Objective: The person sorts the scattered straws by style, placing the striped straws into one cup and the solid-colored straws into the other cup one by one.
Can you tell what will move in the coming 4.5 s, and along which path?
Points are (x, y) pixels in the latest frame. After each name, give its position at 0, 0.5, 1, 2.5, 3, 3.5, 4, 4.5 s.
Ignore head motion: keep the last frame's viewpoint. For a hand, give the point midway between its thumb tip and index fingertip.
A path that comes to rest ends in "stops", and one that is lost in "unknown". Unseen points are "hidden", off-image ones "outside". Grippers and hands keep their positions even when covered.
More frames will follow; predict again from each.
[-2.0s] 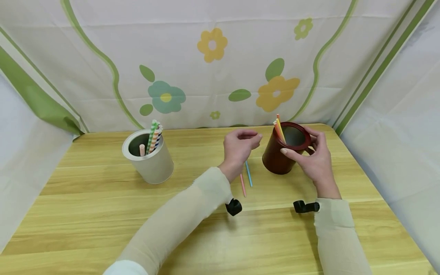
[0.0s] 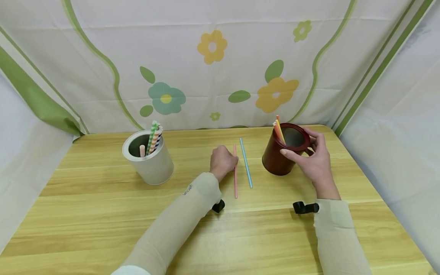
pink straw: (235, 172) (235, 172) (234, 172) (234, 172) (235, 170) (244, 135) (253, 119) (269, 122)
left hand: (236, 164) (233, 164) (235, 164) (235, 159) (233, 155) (240, 126) (248, 111) (269, 117)

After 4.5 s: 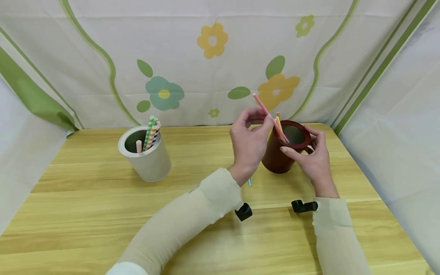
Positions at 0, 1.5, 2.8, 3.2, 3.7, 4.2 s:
pink straw: (271, 118) (279, 130) stops
blue straw: (250, 182) (250, 182) (250, 182) (246, 160) (245, 160) (240, 159)
left hand: (270, 113) (278, 123) (243, 150) (243, 152) (244, 154) (239, 155)

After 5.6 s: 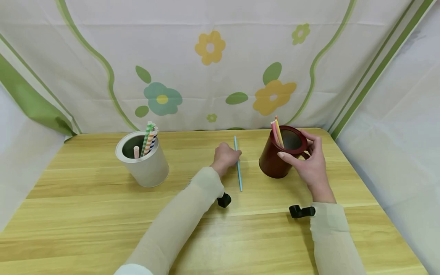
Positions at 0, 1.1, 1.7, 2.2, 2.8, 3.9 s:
blue straw: (239, 163) (238, 130) (258, 116) (272, 121) (279, 127) (276, 137)
left hand: (239, 156) (237, 124) (257, 111) (273, 118) (280, 129) (270, 157)

